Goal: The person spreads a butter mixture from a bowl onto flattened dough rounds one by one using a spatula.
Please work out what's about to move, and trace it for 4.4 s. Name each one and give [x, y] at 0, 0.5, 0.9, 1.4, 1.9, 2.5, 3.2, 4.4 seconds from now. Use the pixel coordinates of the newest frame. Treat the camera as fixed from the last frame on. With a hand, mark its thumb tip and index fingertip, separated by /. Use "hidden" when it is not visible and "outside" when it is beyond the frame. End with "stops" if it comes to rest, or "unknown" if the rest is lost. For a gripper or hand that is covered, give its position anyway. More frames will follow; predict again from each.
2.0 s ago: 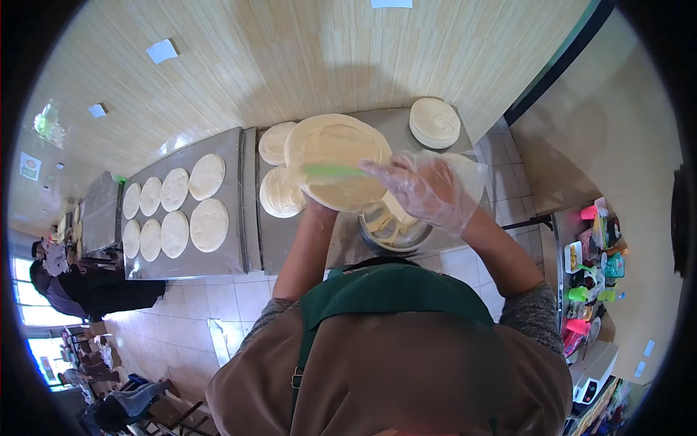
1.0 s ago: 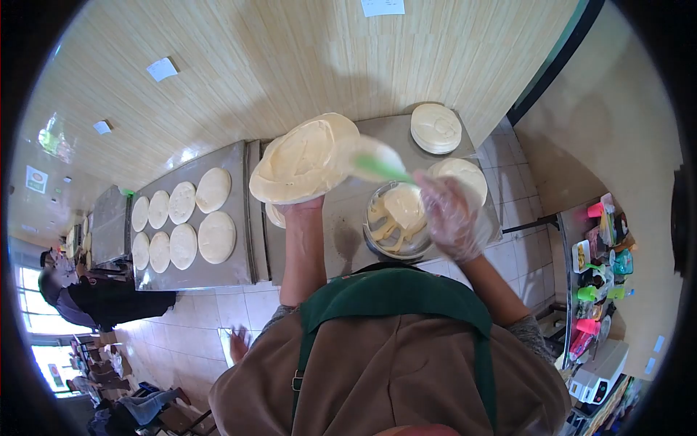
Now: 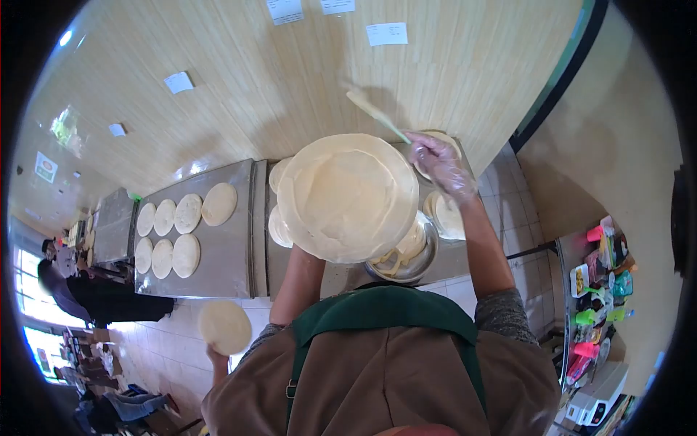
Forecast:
green-handled spatula: [386, 120] [302, 169] [297, 203] [390, 185] [329, 189] [342, 178] [349, 169] [361, 163]
flat dough round: [347, 197] [349, 206] [325, 191] [304, 174] [330, 188] [318, 187] [304, 185] [305, 189]
left hand: [306, 184]/[328, 170] [321, 180]/[338, 170] [294, 177]/[318, 163] [259, 185]/[283, 158] [303, 206]/[326, 178] [290, 196]/[310, 172] [272, 195]/[289, 172] [278, 201]/[298, 179]
right hand: [415, 150]/[405, 138] [346, 160]/[341, 157] [354, 192]/[329, 183] [448, 189]/[431, 172] [373, 211]/[354, 189] [384, 209]/[363, 186] [391, 198]/[372, 176] [396, 183]/[386, 172]

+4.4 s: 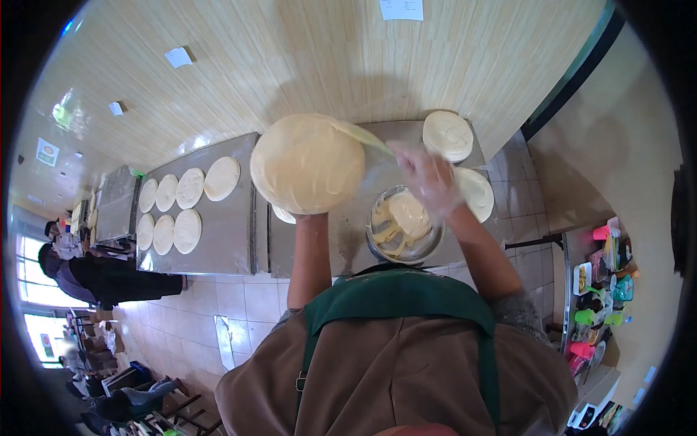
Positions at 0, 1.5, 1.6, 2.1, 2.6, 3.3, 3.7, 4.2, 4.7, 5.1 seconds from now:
green-handled spatula: [368, 138] [461, 204] [469, 210] [490, 239] [372, 226] [415, 214] [411, 215] [405, 237] [408, 223] [401, 215]
flat dough round: [307, 163] [349, 141] stops
flat dough round: [448, 135] [448, 135] [446, 131] [449, 121] [387, 132] [320, 218] [337, 205] [352, 215] [338, 220] [381, 187]
left hand: [279, 176]/[300, 154] [409, 149]/[404, 149] [433, 139]/[421, 143] [453, 128]/[445, 124] [354, 146]/[351, 133] [308, 214]/[333, 204] [324, 197]/[345, 190] [336, 209]/[358, 203] [323, 219]/[345, 210] [374, 183]/[394, 176]
right hand: [405, 162]/[395, 149] [468, 229]/[464, 224] [473, 236]/[471, 230] [491, 261]/[485, 260] [395, 234]/[388, 228] [426, 225]/[427, 228] [423, 224]/[425, 226] [402, 249]/[403, 252] [415, 236]/[406, 239] [418, 252]/[417, 234]

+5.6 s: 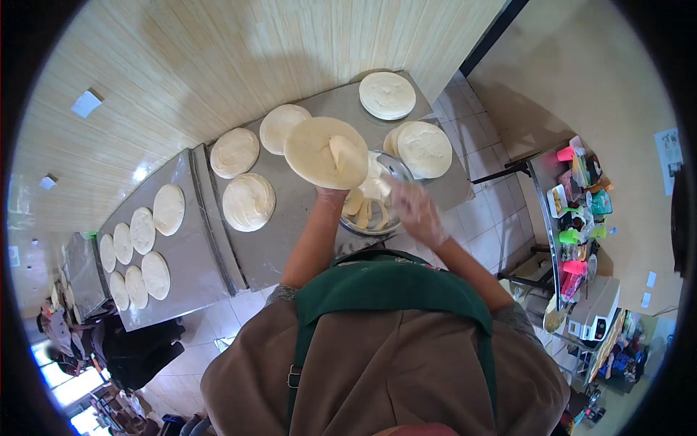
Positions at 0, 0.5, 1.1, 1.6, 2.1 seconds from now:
green-handled spatula: [381, 183] [346, 129] [347, 166] [353, 113] [317, 162]
right hand: [398, 195]/[387, 172] [381, 151]/[367, 132] [396, 165]/[374, 155] [399, 125]/[382, 113] [368, 184]/[347, 160]

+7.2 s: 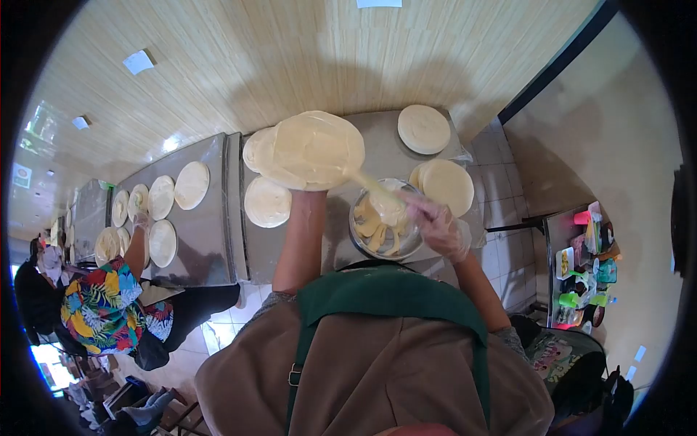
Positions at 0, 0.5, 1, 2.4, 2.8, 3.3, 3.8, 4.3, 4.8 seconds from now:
green-handled spatula: [374, 185] [340, 168] [384, 152] [346, 94] [343, 91] [327, 117] [284, 159] [281, 179] [315, 158]
flat dough round: hidden [315, 148] [310, 148] [308, 143] [300, 135] [298, 138] [281, 155] [267, 171] [234, 205]
right hand: [409, 206]/[400, 191] [388, 192]/[373, 173] [420, 160]/[408, 148] [385, 107]/[381, 103] [381, 119]/[373, 104] [361, 140]/[352, 125] [329, 162]/[315, 151] [325, 174]/[304, 167] [346, 162]/[336, 155]

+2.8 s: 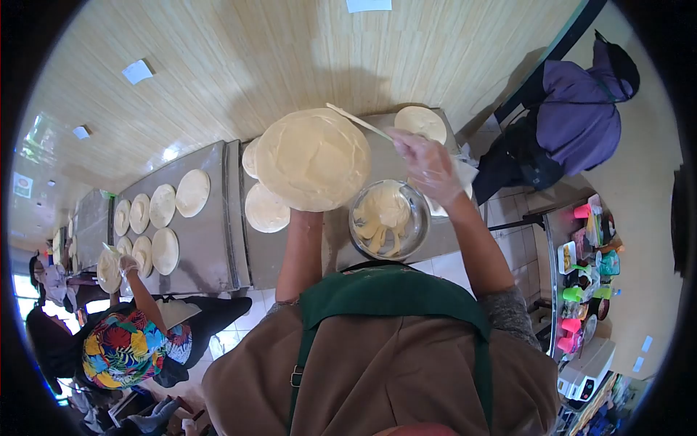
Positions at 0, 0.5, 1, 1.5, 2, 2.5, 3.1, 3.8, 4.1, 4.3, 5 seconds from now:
green-handled spatula: [363, 122] [344, 146] [303, 193] [300, 212] [330, 182] [342, 181] [377, 203] [467, 212] [475, 229] [489, 212] [464, 194]
flat dough round: [314, 159] [311, 162] [295, 179] [280, 194] [248, 228] [263, 264] [269, 252] stops
flat dough round: [446, 191] [446, 191] [446, 191] [446, 191] [446, 191] [446, 191] [446, 191] [429, 193] [429, 192] [441, 190] [282, 242]
right hand: [402, 154]/[394, 137] [380, 171]/[370, 154] [350, 197]/[335, 185] [345, 207]/[324, 201] [362, 188]/[352, 181] [369, 193]/[363, 185] [393, 211]/[389, 205] [462, 230]/[459, 233] [468, 246]/[466, 247] [471, 221]/[478, 222] [443, 192]/[445, 197]

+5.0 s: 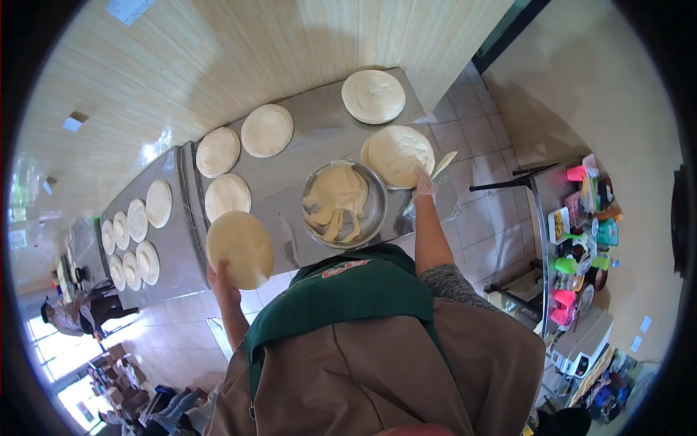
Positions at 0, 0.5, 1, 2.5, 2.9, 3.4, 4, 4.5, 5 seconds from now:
green-handled spatula: [441, 167] [435, 100] [432, 68] [409, 188] [397, 209] [391, 196] [375, 185] [351, 227] [350, 155]
flat dough round: [240, 250] [248, 245] [252, 260] [314, 219] [314, 219] [315, 219] [327, 198] [318, 188] [319, 176]
stack of dough rounds: [399, 156] [403, 136] [378, 75] [377, 90] stops
steel bowl of butter mixture: [343, 204] [343, 204] [343, 204] [343, 204] [397, 183] stops
left hand: [224, 260]/[219, 249] [234, 257]/[229, 248] [238, 274]/[230, 265] [334, 211]/[330, 205] [336, 201]/[361, 197] [306, 224]/[278, 227] [286, 211]/[295, 189] [297, 176]/[319, 152] [297, 169]/[319, 145]
right hand: [415, 167]/[419, 171] [411, 130]/[425, 124] [402, 76]/[405, 75] [422, 199]/[425, 197] [389, 226]/[393, 228] [401, 213]/[394, 213] [403, 207]/[392, 200] [395, 249]/[376, 233] [384, 195]/[370, 173]

